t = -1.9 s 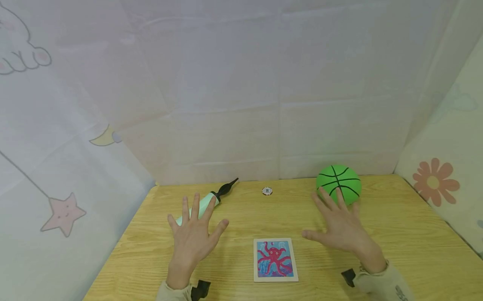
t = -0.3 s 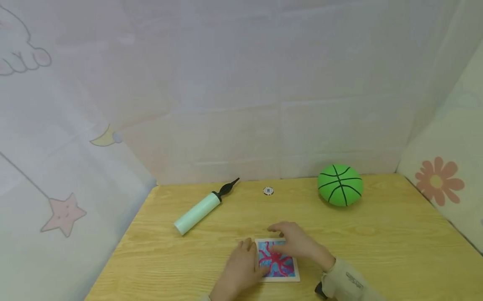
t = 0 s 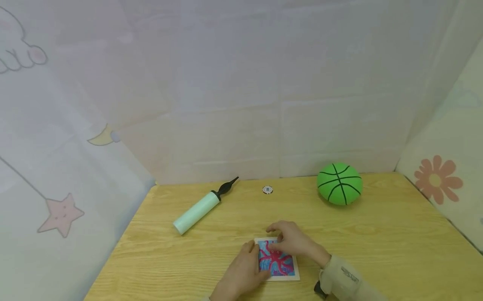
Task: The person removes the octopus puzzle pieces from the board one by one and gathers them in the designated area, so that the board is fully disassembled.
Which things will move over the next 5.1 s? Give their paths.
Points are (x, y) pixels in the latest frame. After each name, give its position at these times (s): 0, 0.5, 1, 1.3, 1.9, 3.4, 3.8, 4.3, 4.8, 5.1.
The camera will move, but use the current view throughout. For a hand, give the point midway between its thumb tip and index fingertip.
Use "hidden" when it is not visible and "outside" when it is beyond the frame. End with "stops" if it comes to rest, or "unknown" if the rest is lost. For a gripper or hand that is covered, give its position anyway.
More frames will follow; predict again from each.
left hand: (257, 259) (257, 261) (257, 264) (257, 265) (260, 267) (262, 268) stops

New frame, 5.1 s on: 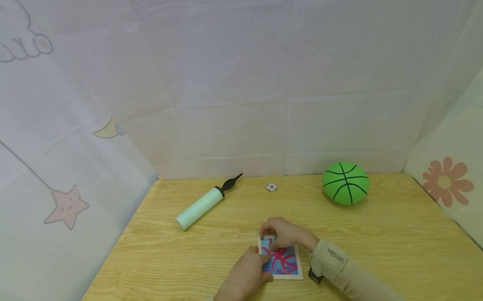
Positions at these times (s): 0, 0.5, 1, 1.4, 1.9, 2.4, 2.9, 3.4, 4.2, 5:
blue and pink puzzle piece: (266, 244) (266, 243) (266, 243) (266, 242) (266, 241) (269, 237) (279, 231) (297, 227) (321, 230) (321, 233)
right hand: (259, 245) (259, 244) (259, 245) (259, 244) (259, 238) (261, 231) (274, 228) (293, 225) (314, 225) (315, 229)

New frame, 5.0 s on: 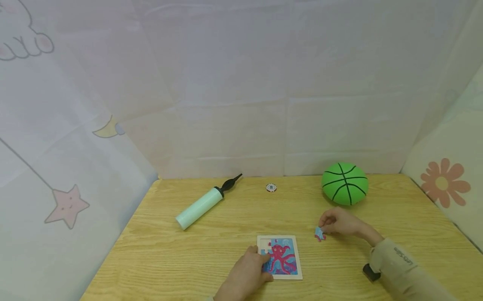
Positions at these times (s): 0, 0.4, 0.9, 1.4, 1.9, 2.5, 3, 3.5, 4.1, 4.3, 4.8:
right hand: (314, 229) (314, 228) (313, 230) (312, 230) (300, 223) (276, 235) (269, 237) (267, 239) (265, 242) (264, 243) (264, 246)

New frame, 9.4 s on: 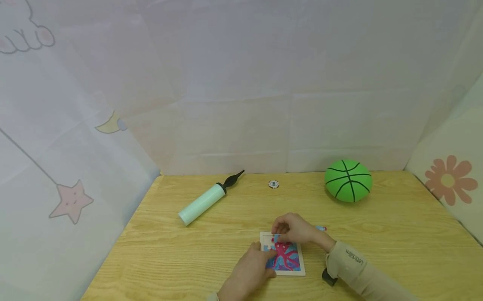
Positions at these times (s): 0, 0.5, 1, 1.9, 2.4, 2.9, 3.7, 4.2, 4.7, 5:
blue and pink puzzle piece: (278, 238) (277, 239) (277, 238) (283, 232) (303, 226) (322, 227) (342, 233) stops
right hand: (270, 238) (269, 237) (269, 237) (276, 228) (296, 222) (314, 223) (332, 228) stops

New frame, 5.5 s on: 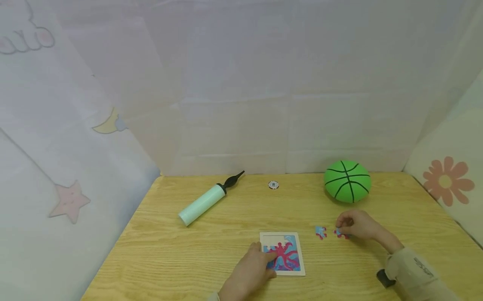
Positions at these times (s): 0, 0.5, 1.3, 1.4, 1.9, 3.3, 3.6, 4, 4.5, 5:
right hand: (332, 229) (317, 221) (285, 229) (282, 230) (277, 234) (280, 245) (281, 247) (280, 247) (280, 247) (280, 239)

